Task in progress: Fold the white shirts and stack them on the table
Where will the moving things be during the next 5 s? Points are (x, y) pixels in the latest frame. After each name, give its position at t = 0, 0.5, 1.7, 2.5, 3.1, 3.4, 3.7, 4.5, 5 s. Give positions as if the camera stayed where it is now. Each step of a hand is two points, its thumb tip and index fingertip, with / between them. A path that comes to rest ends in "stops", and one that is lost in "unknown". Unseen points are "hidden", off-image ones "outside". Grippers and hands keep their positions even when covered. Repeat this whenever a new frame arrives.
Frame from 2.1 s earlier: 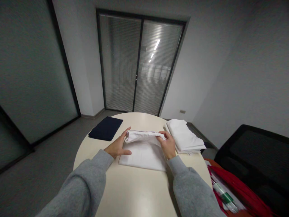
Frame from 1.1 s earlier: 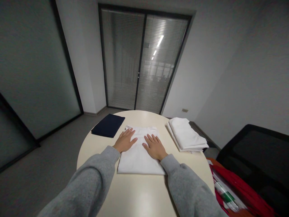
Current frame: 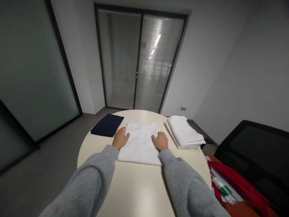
white long-sleeved shirt: (140, 143) (139, 144) (141, 146) (139, 139) (142, 151) (143, 151) (144, 155) stops
left hand: (128, 133)/(126, 128) (128, 133)/(126, 126) (138, 135)/(143, 135) (148, 153)/(148, 152) (157, 189)/(157, 186) unknown
right hand: (153, 136)/(157, 134) (148, 141)/(145, 139) (151, 139)/(147, 137) (142, 129)/(141, 124) (137, 129)/(141, 123) (139, 126)/(142, 121) (142, 128)/(145, 122) (143, 136)/(146, 130) (145, 136)/(144, 134)

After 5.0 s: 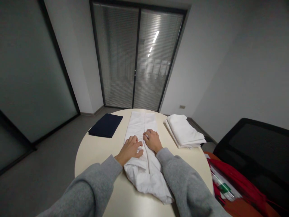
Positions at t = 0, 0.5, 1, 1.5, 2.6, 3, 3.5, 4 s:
white long-sleeved shirt: (144, 157) (144, 157) (141, 157) (136, 155) (140, 155) (138, 149) stops
left hand: (142, 151)/(141, 147) (140, 147)/(138, 150) (129, 134)/(125, 140) (105, 150)/(108, 145) (131, 141)/(130, 135) stops
right hand: (145, 136)/(144, 135) (145, 136)/(147, 137) (150, 136)/(151, 137) unknown

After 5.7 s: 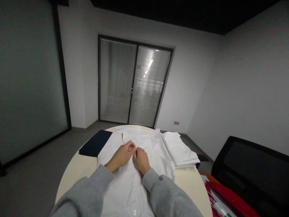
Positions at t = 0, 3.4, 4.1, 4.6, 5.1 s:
white long-sleeved shirt: (135, 169) (132, 173) (132, 174) (135, 177) (133, 175)
left hand: (137, 150)/(138, 151) (158, 184)/(156, 162) (151, 157)/(151, 155) (134, 147)/(141, 147) (167, 149)/(175, 151)
right hand: (137, 154)/(136, 154) (179, 159)/(178, 151) (156, 175)/(154, 161) (153, 183)/(155, 169) (155, 180)/(157, 169)

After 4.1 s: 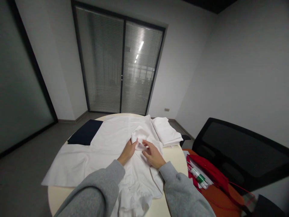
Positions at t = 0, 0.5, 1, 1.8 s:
left hand: (139, 138)/(139, 137) (124, 131)/(130, 131) (152, 130)/(160, 131) (162, 127)/(172, 126)
right hand: (144, 153)/(143, 142) (141, 159)/(143, 148) (143, 156)/(144, 148) (169, 159)/(173, 154)

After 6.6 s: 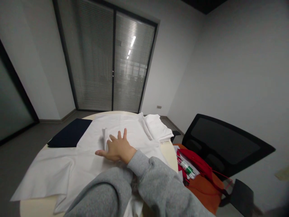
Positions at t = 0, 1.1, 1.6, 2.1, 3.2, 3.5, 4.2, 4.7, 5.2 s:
white long-sleeved shirt: (115, 160) (121, 161) (120, 158) (116, 149) (120, 157) (121, 161) (122, 156) (120, 155) (117, 149)
right hand: (97, 153)/(108, 144) (170, 174)/(161, 161) (167, 172)/(159, 162) (169, 174)/(164, 164) (166, 173)/(160, 164) (169, 175)/(164, 168) (172, 178)/(166, 172) (168, 181)/(163, 173) (169, 183)/(165, 183)

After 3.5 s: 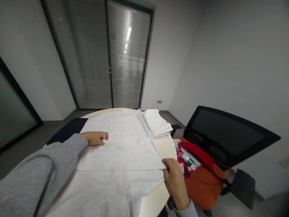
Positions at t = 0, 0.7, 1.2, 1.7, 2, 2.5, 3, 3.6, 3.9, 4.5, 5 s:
white long-sleeved shirt: (117, 157) (118, 152) (116, 151) (113, 146) (113, 146) (117, 154) (115, 153) (115, 147) (115, 146) (113, 147) (113, 159)
left hand: (104, 145)/(106, 141) (107, 133)/(104, 131) (131, 129)/(130, 131) (155, 138)/(153, 139) (156, 139)/(156, 137) (130, 126)/(129, 128) (102, 129)/(97, 127) (157, 153)/(162, 148) (154, 151)/(159, 143) (154, 150)/(159, 144) (88, 140)/(91, 142)
right hand: (167, 168)/(162, 162) (169, 171)/(163, 165) (165, 174)/(160, 167) (166, 176)/(162, 177) (168, 177)/(166, 167) (165, 176)/(163, 172) (164, 179)/(160, 173) (153, 184)/(156, 165) (155, 191)/(160, 171) (147, 180)/(151, 161) (146, 179)/(150, 161)

